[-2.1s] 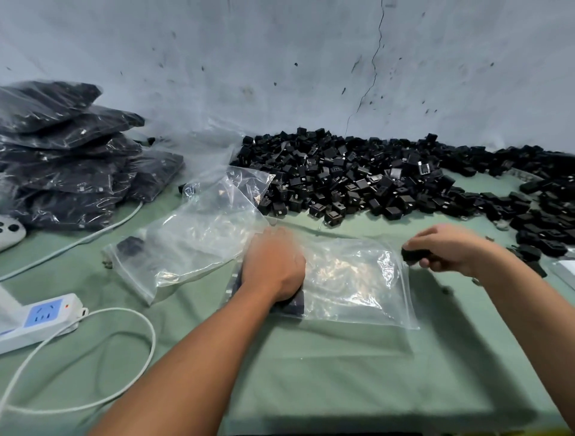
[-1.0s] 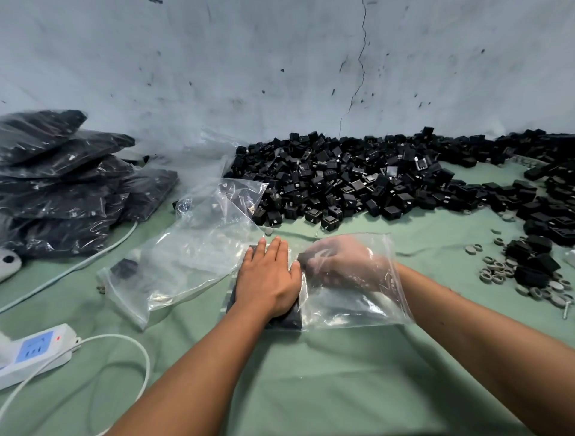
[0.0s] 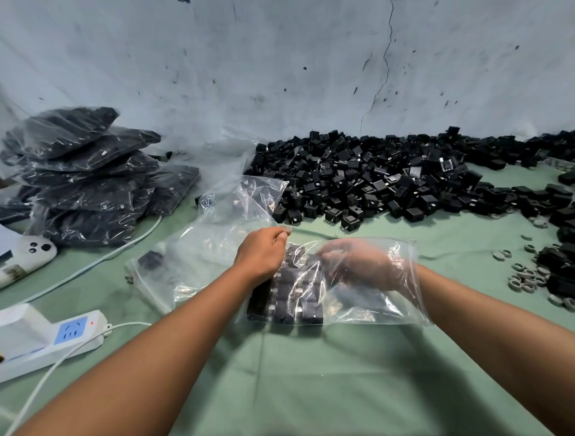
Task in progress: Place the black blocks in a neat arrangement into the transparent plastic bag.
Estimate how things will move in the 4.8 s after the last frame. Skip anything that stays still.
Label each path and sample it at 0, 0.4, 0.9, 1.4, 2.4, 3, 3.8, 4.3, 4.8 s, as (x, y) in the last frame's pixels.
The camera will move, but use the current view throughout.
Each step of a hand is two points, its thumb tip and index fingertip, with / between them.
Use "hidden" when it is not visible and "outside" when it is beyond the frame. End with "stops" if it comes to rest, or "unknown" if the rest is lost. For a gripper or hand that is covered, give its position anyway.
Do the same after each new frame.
black block: (350, 221) (350, 221) (350, 221) (350, 221) (350, 223) (434, 241) (401, 259) (353, 272) (340, 266)
left hand: (283, 230)/(291, 231) (289, 248)/(293, 243) (290, 243)/(287, 246) (331, 258)/(311, 235) (325, 260)/(312, 237) stops
right hand: (325, 262)/(318, 267) (321, 257)/(309, 263) (323, 261)/(310, 264) (325, 265)/(315, 261) (363, 216)/(349, 214) (432, 226)/(428, 244) (397, 250)/(378, 250) (346, 284)/(341, 277) (318, 270)/(304, 269)

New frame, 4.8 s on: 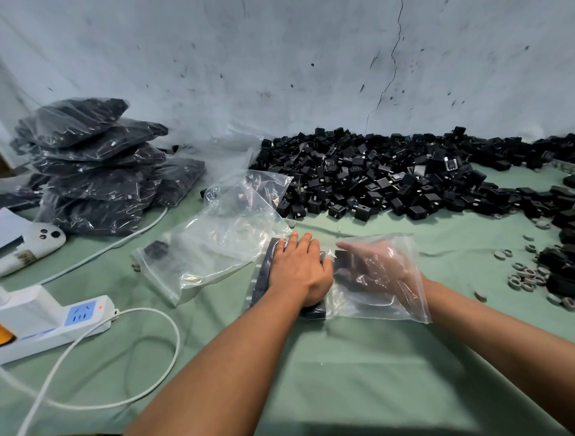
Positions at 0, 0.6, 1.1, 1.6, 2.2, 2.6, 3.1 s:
transparent zip bag with rows of black blocks: (338, 278) (337, 279) (337, 279) (338, 279) (339, 286) (344, 289) (345, 289)
black block: (342, 260) (338, 263) (328, 254) (330, 252) (318, 249) stops
left hand: (327, 254)/(314, 233) (326, 255)/(316, 236) (325, 256)/(314, 245) (324, 243)/(314, 241) (333, 238)/(341, 237) (337, 242)/(341, 242) (304, 212)/(304, 225)
right hand: (320, 263)/(306, 262) (337, 268)/(340, 264) (349, 262)/(336, 249) (344, 255)/(335, 243) (336, 260)/(327, 253) (358, 254)/(342, 250) (423, 219)/(406, 217)

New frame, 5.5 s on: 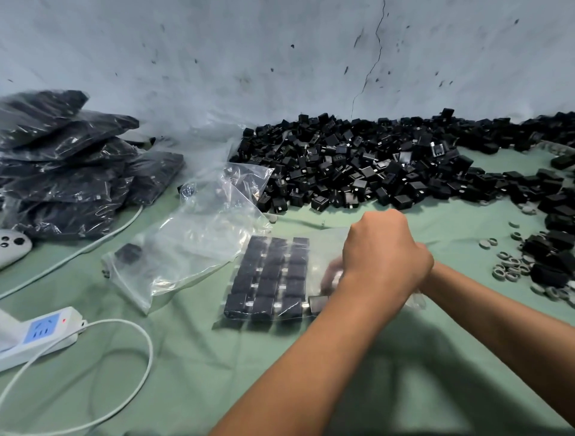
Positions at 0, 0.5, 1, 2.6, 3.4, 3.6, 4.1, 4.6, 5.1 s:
transparent zip bag with rows of black blocks: (319, 277) (319, 279) (319, 282) (328, 278) (338, 286) (339, 285) (338, 285) (330, 274) (330, 278)
black block: hidden hidden (345, 199) hidden hidden (322, 286) stops
left hand: (408, 236)/(396, 238) (402, 251)/(393, 257) (397, 272)/(391, 272) (413, 235)/(405, 241) (356, 237)/(373, 222) (353, 240)/(365, 228) (354, 237)/(362, 228) (340, 225)/(347, 218) (356, 223)/(370, 212)

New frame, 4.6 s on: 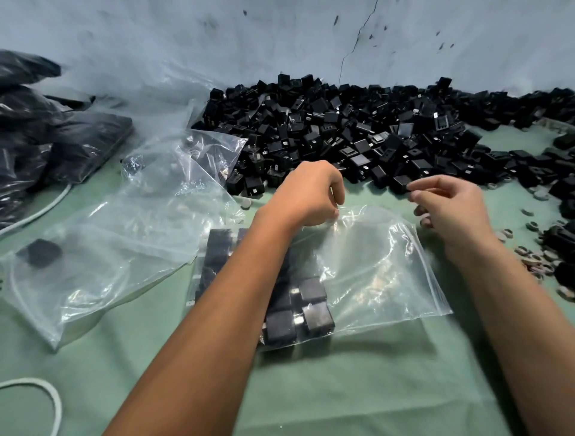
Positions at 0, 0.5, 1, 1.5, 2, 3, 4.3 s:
transparent zip bag with rows of black blocks: (319, 275) (320, 280) (316, 289) (317, 279) (317, 280) stops
black block: hidden (398, 181) (441, 192) (366, 245) (318, 263) (308, 274) (310, 274)
left hand: (331, 213)/(340, 204) (352, 211)/(370, 198) (367, 218)/(410, 226) (363, 215)/(371, 210) (386, 211)/(398, 207) (277, 235)/(283, 226) (259, 193)/(254, 173)
right hand: (413, 197)/(406, 189) (389, 185)/(389, 173) (416, 184)/(427, 178) (373, 257)/(360, 238) (349, 248)/(334, 247) (307, 260)/(310, 258) (401, 203)/(392, 207)

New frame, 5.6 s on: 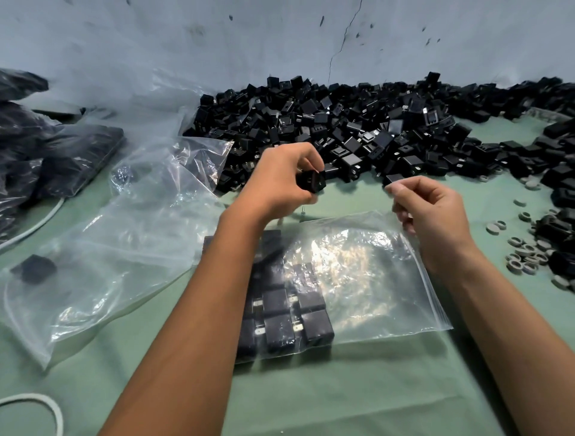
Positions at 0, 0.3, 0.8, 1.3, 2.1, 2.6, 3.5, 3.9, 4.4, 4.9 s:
black block: (310, 181) (364, 196) (414, 184) (411, 188) (366, 237) (348, 262) (311, 251) (304, 254) stops
black block: hidden hidden hidden hidden hidden hidden hidden hidden (266, 191) (365, 206)
left hand: (314, 205)/(321, 174) (367, 223)/(367, 179) (359, 215)/(393, 204) (342, 223)/(401, 221) (345, 209)/(361, 209) (378, 208)/(375, 202) (261, 194)/(269, 197) (257, 196)/(269, 189) (264, 201)/(261, 187) (357, 219)/(367, 194)
right hand: (393, 188)/(388, 191) (370, 196)/(368, 181) (423, 176)/(417, 170) (420, 183)/(408, 179) (372, 247)/(359, 229) (361, 270)/(345, 247) (327, 249)/(314, 240) (315, 247)/(304, 245) (329, 241)/(316, 240) (407, 185)/(392, 181)

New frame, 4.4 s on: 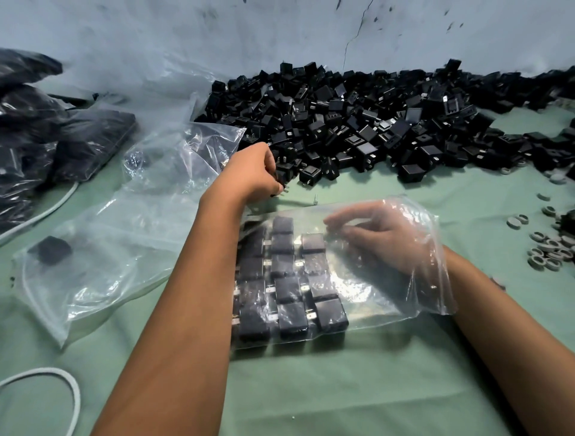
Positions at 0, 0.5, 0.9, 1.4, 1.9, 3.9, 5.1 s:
black block: (279, 179) (381, 195) (400, 190) (426, 186) (366, 238) (310, 224) (309, 223)
black block: hidden hidden hidden hidden hidden (283, 180) (284, 145)
left hand: (276, 189)/(274, 175) (373, 209)/(384, 183) (390, 205)/(387, 169) (383, 215)/(394, 213) (383, 197)/(390, 191) (290, 195)/(293, 172) (286, 128)/(279, 144)
right hand: (342, 231)/(329, 229) (426, 174)/(410, 170) (406, 187)/(396, 173) (427, 174)/(416, 183) (378, 249)/(363, 223) (337, 232)/(315, 216) (347, 219)/(354, 236)

